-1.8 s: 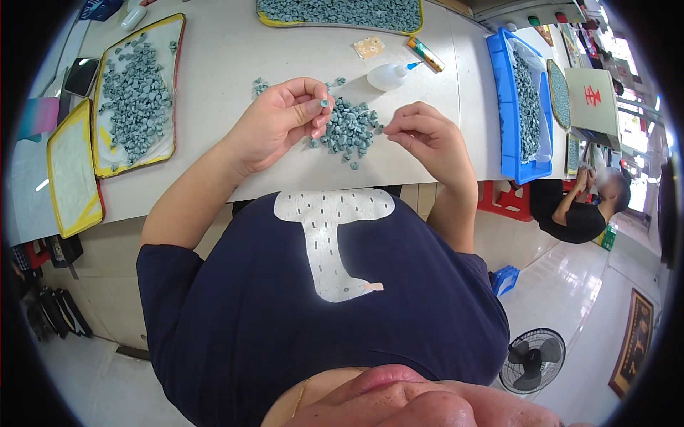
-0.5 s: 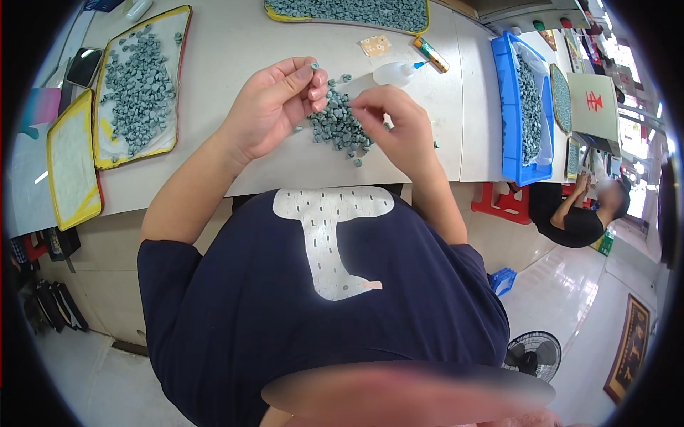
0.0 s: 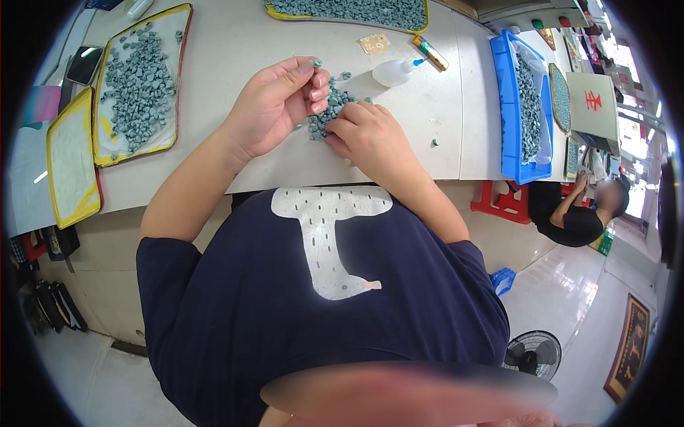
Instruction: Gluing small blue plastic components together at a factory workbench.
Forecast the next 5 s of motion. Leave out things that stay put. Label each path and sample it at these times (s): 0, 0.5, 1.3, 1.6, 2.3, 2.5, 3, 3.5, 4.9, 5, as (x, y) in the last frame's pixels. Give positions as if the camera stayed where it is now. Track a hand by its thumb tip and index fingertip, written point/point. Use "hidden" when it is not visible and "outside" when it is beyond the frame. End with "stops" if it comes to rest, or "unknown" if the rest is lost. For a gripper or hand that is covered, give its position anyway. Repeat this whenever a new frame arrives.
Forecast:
small blue plastic component: (317, 63) (321, 78) (323, 75) (319, 76) (338, 87) (335, 82) (329, 83) (344, 79) (367, 93) (367, 93)
small blue plastic cap piece: hidden hidden hidden hidden (346, 86) (344, 82) (333, 84) (349, 79) (375, 94) (375, 94)
left hand: (307, 62)/(321, 72) (312, 71)/(324, 79) (313, 72)/(326, 78) (310, 70)/(322, 78) (325, 80)/(338, 88) (322, 76)/(336, 85) (316, 79)/(326, 86) (331, 81)/(332, 81) (352, 103)/(358, 89) (350, 102)/(358, 90)
right hand: (335, 141)/(335, 131) (345, 118)/(345, 107) (325, 169)/(312, 162) (342, 140)/(331, 128) (352, 95)/(355, 83) (350, 89)/(355, 80) (339, 90)/(344, 86) (350, 87)/(356, 83) (376, 100)/(389, 96) (374, 101)/(387, 97)

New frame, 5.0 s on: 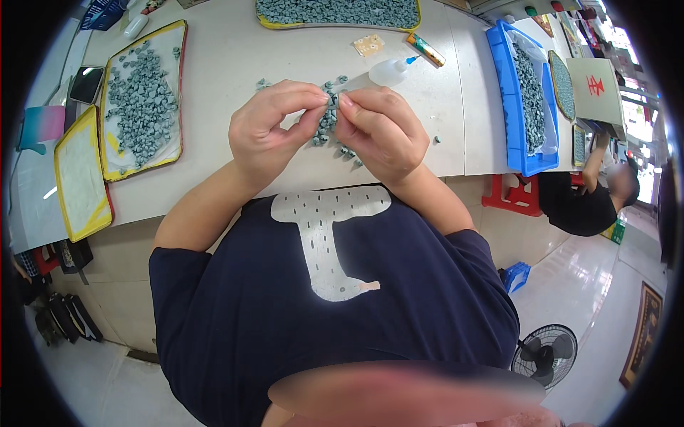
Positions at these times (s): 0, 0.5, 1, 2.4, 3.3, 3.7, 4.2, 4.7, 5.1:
white glue bottle with blue nozzle: (388, 73) (388, 73) (388, 73) (388, 73) (388, 73) (398, 72) (409, 80) (384, 92) (381, 92)
small blue plastic component: hidden hidden hidden hidden hidden hidden (334, 83) (311, 86) (311, 85)
left hand: (317, 109)/(319, 97) (327, 114)/(333, 101) (314, 119)/(318, 102) (329, 107)/(332, 101) (284, 73)/(283, 64) (290, 87)/(288, 81) (326, 77)/(333, 82) (304, 79)/(303, 95) unknown
right hand: (338, 105)/(346, 100) (345, 113)/(351, 102) (337, 108)/(335, 93) (350, 106)/(350, 92) (420, 89)/(430, 64) (401, 82)/(412, 68) (408, 95)/(425, 67) (378, 105)/(387, 75) (366, 103)/(370, 75)

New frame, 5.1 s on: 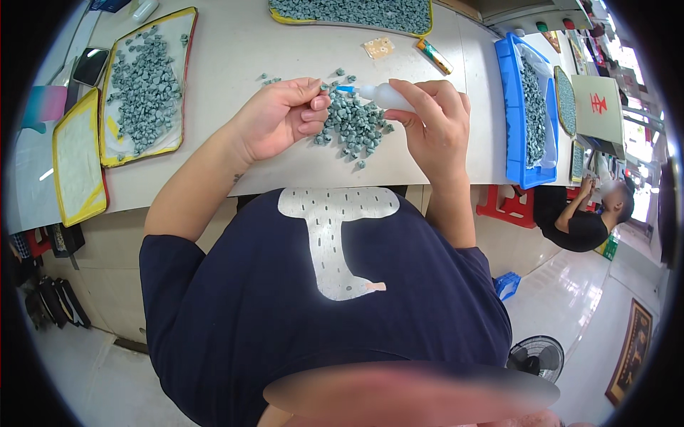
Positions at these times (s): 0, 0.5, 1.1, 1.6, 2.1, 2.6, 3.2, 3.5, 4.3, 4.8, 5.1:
white glue bottle with blue nozzle: (389, 97) (430, 77) (409, 88) stops
small blue plastic cap piece: (450, 151) (450, 151) (450, 151) (452, 142) (380, 114) (352, 101) (342, 93) (336, 93) (330, 98) (339, 106) (339, 109)
small blue plastic component: (333, 86) (333, 84) (397, 100) (379, 98) (359, 96) (352, 96) (340, 91) (328, 91) (318, 97) (326, 106) (328, 110)
right hand: (387, 110)/(395, 83) (417, 90)/(436, 68) (464, 109)/(472, 96) (462, 147)/(464, 140) (403, 124)/(397, 110) (363, 109)/(361, 91) (353, 103)/(350, 88) (340, 103)/(337, 90) (327, 104)/(325, 97) (331, 109)/(332, 96) (333, 114)/(337, 103)

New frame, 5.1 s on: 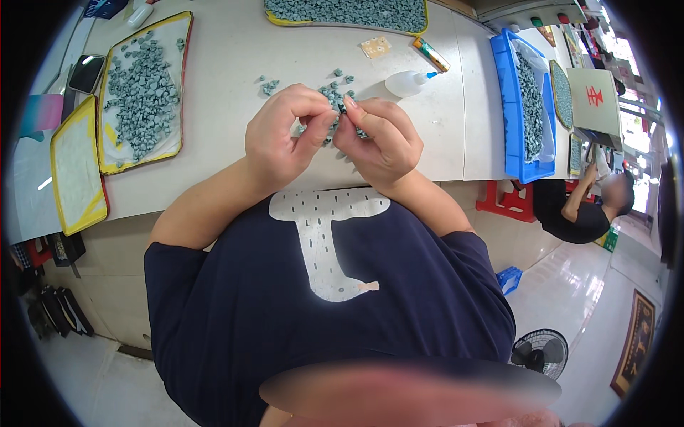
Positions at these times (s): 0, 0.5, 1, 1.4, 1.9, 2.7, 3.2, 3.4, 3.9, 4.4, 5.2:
handful of blue plastic pieces: hidden hidden hidden hidden (588, 155) (502, 147) (494, 132) (493, 129) (484, 123) stops
left hand: (332, 114)/(325, 110) (415, 115)/(414, 109) (513, 153)/(516, 143) (552, 194)/(554, 186) (492, 137)/(495, 128) (459, 112)/(464, 102) (416, 66)/(419, 56) (413, 64)/(419, 54) (412, 65)/(419, 55) (393, 53)/(397, 43) (332, 86)/(329, 76)
right hand: (341, 112)/(347, 101) (465, 128)/(474, 115) (588, 162)/(596, 155) (590, 173)/(594, 166) (597, 159)/(596, 161) (520, 169)/(528, 157) (499, 159)/(517, 137) (498, 147)/(513, 128) (502, 130)/(502, 123) (533, 197)/(531, 193) (452, 104)/(463, 94)

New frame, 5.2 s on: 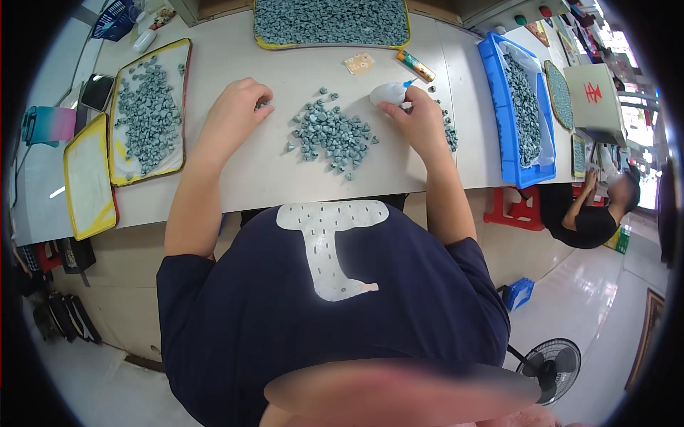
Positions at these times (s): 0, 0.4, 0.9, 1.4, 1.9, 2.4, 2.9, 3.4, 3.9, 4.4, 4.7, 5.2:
white glue bottle with blue nozzle: (390, 94) (395, 119) (379, 125) (389, 106) (385, 114) (372, 119) (366, 118) (387, 86) (360, 81) (353, 79) stops
small blue plastic component: hidden hidden hidden (310, 107) (291, 105) (287, 102) (287, 106) (288, 103) (301, 104) (298, 107) (296, 108) (297, 113)
small blue plastic cap piece: hidden hidden hidden hidden hidden hidden hidden hidden hidden hidden (361, 99) (304, 109)
left hand: (267, 107)/(265, 98) (272, 103)/(270, 99) (277, 96)/(276, 91) (302, 99)/(314, 106) (281, 105)/(295, 106) (276, 102)/(283, 99) (278, 107)/(284, 101) (279, 104)/(286, 99) (292, 105)/(299, 101) unknown
right hand: (383, 105)/(396, 93) (384, 126)/(404, 122) (367, 130)/(384, 117) (379, 117)/(386, 99) (356, 124)/(364, 93) (336, 117)/(334, 89) (335, 118)/(330, 91) (348, 94)/(357, 68) (358, 81)/(361, 65) (381, 102)/(382, 92) (365, 105)/(364, 93) (310, 114)/(305, 102)

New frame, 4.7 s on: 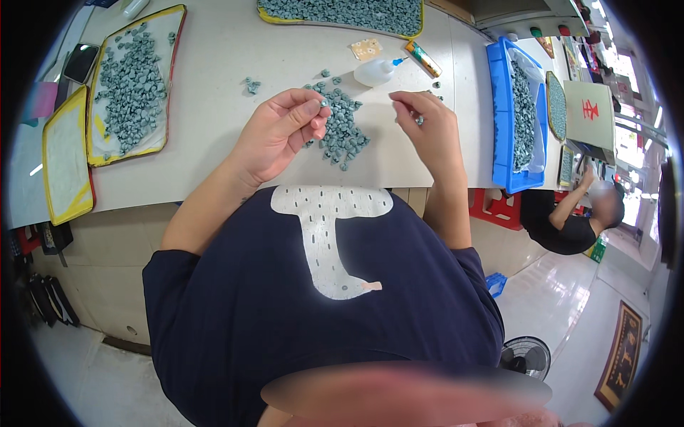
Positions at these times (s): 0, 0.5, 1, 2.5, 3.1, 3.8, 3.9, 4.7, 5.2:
white glue bottle with blue nozzle: (375, 72) (375, 72) (375, 72) (375, 72) (375, 72) (375, 72) (370, 69) (365, 98) (369, 101)
small blue plastic component: (324, 104) (326, 111) (322, 105) (311, 111) (313, 116) hidden hidden hidden hidden
small blue plastic cap piece: (393, 100) (332, 106) (330, 104) (315, 110) (318, 117) hidden hidden hidden hidden
left hand: (310, 103)/(320, 99) (312, 110)/(323, 105) (306, 105)/(317, 102) (300, 118)/(299, 111) (303, 120)/(304, 114) (252, 92)/(252, 79) (250, 95)/(251, 83) (274, 97)/(287, 92) (269, 99)/(284, 97)
right hand: (396, 108)/(396, 94) (340, 113)/(336, 97) (339, 111)/(339, 99) (324, 120)/(319, 108) (326, 123)/(318, 105) (382, 81)/(392, 60) (370, 83)/(380, 58) (349, 116)/(356, 83) (354, 115)/(350, 90)

